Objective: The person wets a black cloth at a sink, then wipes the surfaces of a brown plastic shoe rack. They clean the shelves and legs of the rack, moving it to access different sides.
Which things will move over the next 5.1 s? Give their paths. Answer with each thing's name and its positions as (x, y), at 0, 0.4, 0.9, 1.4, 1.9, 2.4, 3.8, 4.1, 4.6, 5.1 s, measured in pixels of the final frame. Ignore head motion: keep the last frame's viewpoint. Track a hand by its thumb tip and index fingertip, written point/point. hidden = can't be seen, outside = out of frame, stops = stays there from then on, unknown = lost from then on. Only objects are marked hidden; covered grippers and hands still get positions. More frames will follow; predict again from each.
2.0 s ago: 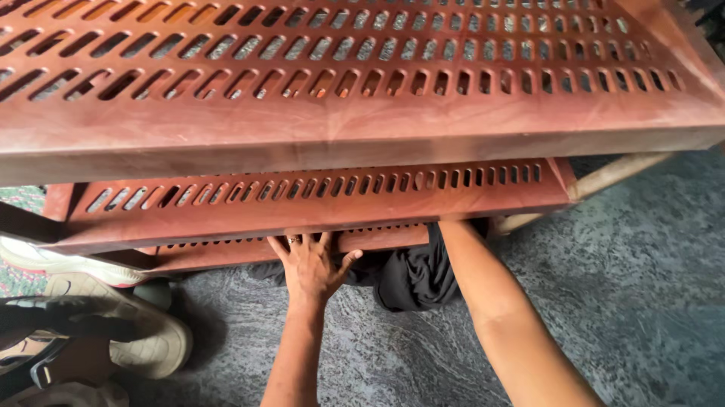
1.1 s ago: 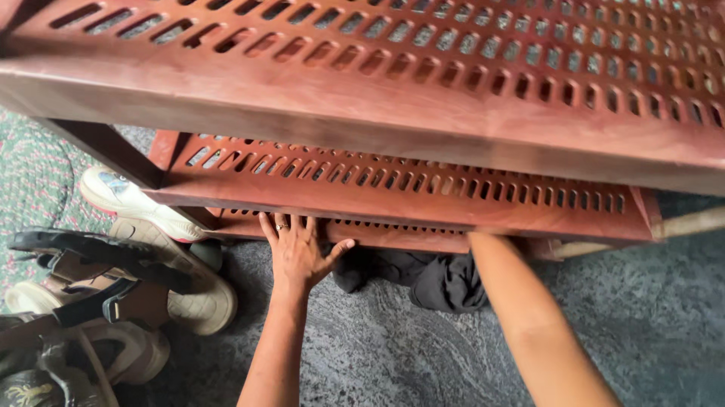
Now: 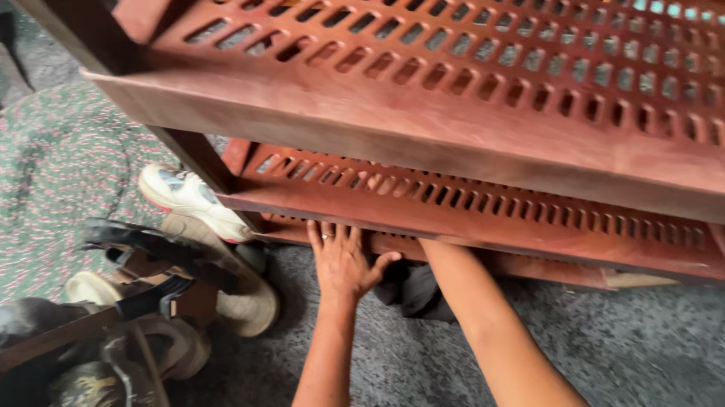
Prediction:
black cloth: (413, 289) (452, 280) (424, 287) (443, 291) (468, 285) (413, 304) (557, 310) (551, 295) (704, 327) (611, 307)
left hand: (403, 254)/(354, 205) (389, 246)/(341, 202) (378, 252)/(332, 208) (378, 259)/(338, 208) (360, 258)/(339, 217) (390, 249)/(381, 252) (535, 295)/(573, 237) (526, 300)/(566, 238) (518, 298)/(566, 234) (502, 301)/(530, 238)
right hand: (444, 185)/(448, 184) (469, 199)/(472, 199) (442, 227)/(441, 230) (451, 263)/(464, 250) (413, 264)/(410, 256) (402, 222)/(404, 201) outside (697, 265)/(700, 265) outside outside

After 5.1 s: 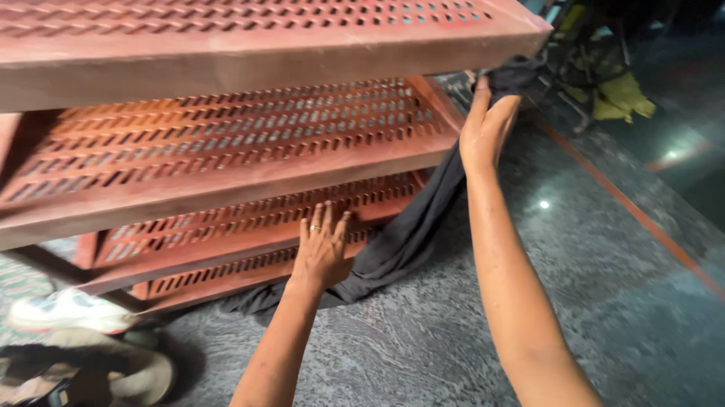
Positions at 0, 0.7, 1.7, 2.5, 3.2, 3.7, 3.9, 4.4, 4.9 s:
black cloth: (408, 232) (311, 204) (295, 232) (286, 261) (305, 267) (289, 270) (275, 278) (284, 256) (283, 253)
left hand: (349, 258)/(347, 208) (208, 220)/(197, 227) (227, 241)/(221, 221) (212, 242)/(209, 231) (208, 243)/(197, 235) (201, 245)/(190, 238) (204, 247)/(184, 243) (198, 250)/(181, 238) (197, 250)/(181, 235)
right hand: (484, 86)/(504, 74) (229, 211)/(240, 168) (303, 174)/(289, 149) (289, 225)/(264, 200) (275, 200)/(285, 193) (229, 196)/(235, 182) (218, 233)/(206, 205) (311, 239)/(294, 201) (314, 233)/(291, 196)

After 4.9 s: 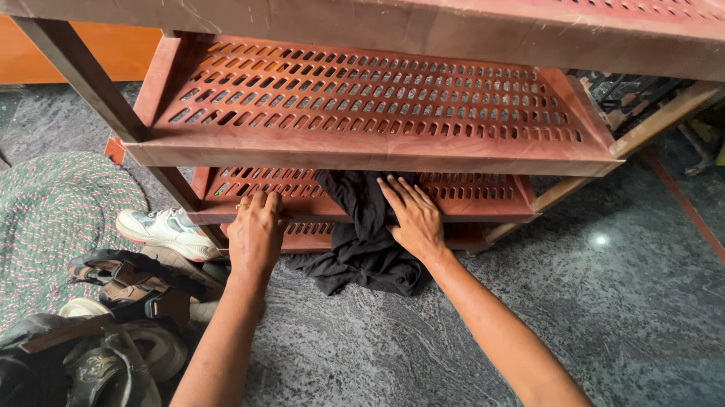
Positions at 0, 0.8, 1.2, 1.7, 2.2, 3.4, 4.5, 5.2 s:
brown plastic shoe rack: (362, 107) (362, 107) (362, 107) (362, 107) (362, 107) (362, 107) (362, 107) (339, 157)
black cloth: (365, 237) (362, 238) (359, 239) (346, 235) (346, 236) (342, 233) (340, 234) (354, 257)
left hand: (287, 223)/(274, 206) (286, 222)/(274, 207) (275, 228)/(275, 198) (278, 215)/(273, 188) (274, 217)/(270, 188) (272, 204)/(273, 190) (271, 207)/(273, 191) (282, 199)/(277, 180)
right hand: (396, 222)/(383, 180) (392, 219)/(378, 185) (395, 215)/(376, 182) (369, 209)/(356, 186) (369, 210)/(353, 185) (367, 208)/(349, 188) (365, 208)/(347, 187) (361, 204)/(351, 182)

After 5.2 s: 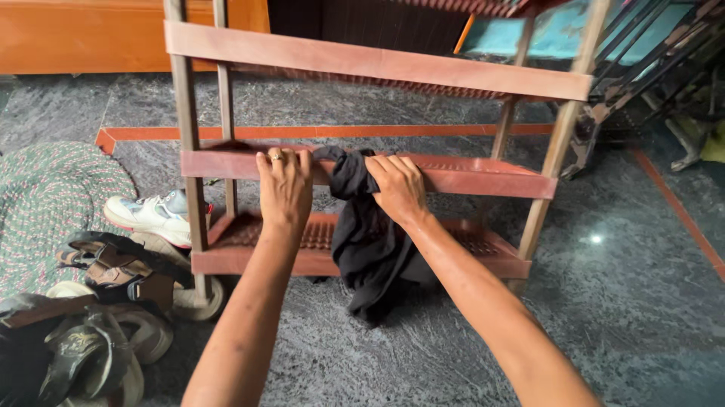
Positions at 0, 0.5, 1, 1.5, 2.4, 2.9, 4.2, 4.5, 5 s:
brown plastic shoe rack: (368, 124) (350, 172) (359, 166) (382, 154) (367, 149) (365, 154) (361, 146) stops
black cloth: (368, 237) (384, 271) (374, 270) (435, 266) (433, 251) (444, 262) (429, 284) (468, 295) (458, 288)
left hand: (300, 175)/(296, 155) (295, 179)/(294, 167) (290, 183)/(288, 164) (278, 177)/(233, 137) (268, 163)/(220, 141) (268, 160)/(213, 145) (260, 139)/(212, 129) (263, 141)/(213, 127) (276, 147)/(216, 133)
right hand: (378, 185)/(369, 162) (388, 181)/(370, 164) (353, 197)/(335, 159) (411, 168)/(416, 148) (444, 175)/(436, 142) (445, 162)/(450, 143) (362, 146)/(354, 115) (466, 134)/(475, 118) (417, 129)/(433, 116)

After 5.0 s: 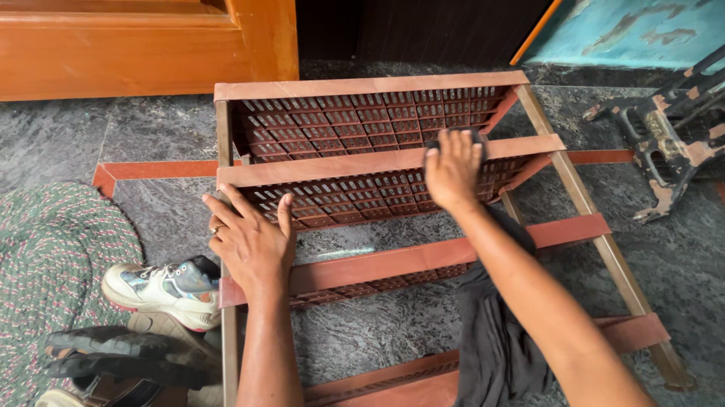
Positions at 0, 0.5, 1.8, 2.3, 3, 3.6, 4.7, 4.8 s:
brown plastic shoe rack: (402, 215) (412, 222) (355, 221) (370, 224) (412, 234) (365, 233) (366, 252) (371, 254)
black cloth: (493, 317) (459, 273) (407, 363) (415, 323) (467, 278) (688, 380) (689, 286) (587, 373)
left hand: (287, 194)/(217, 186) (285, 192)/(220, 184) (344, 329)/(345, 308) (322, 269)/(327, 249) (362, 378)/(411, 345) (296, 315)/(389, 269) (231, 288)/(223, 284) (221, 305)/(216, 289)
right hand: (434, 148)/(447, 129) (313, 200)/(290, 172) (427, 332)/(421, 284) (457, 238)/(429, 236) (532, 128)/(554, 81) outside unknown

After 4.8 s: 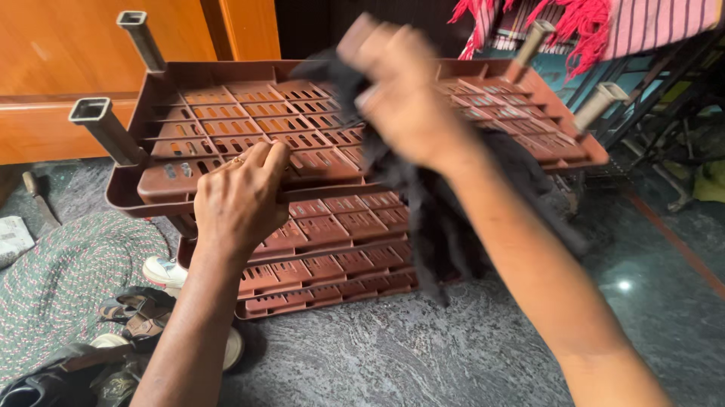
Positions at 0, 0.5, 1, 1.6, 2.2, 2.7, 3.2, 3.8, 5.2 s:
brown plastic shoe rack: (346, 175) (357, 179) (374, 180) (374, 158) (377, 159) (385, 173) (380, 177) (367, 169) (338, 165)
black cloth: (436, 198) (401, 182) (362, 199) (337, 200) (358, 217) (369, 215) (402, 219) (450, 205) (501, 191)
left hand: (272, 179)/(273, 163) (294, 160)/(272, 161) (164, 121)/(189, 148) (113, 143)/(183, 175) (102, 150)/(174, 175) (256, 145)/(229, 137) (301, 172)/(264, 141) (289, 166)/(253, 142) (458, 150)/(418, 114)
right hand: (372, 99)/(359, 55) (334, 55)/(315, 41) (264, 109)/(258, 96) (242, 139)/(277, 144) (304, 150)/(291, 157) (317, 195)/(293, 182) (268, 143)/(254, 128) (435, 111)/(423, 101) (525, 116)/(527, 120)

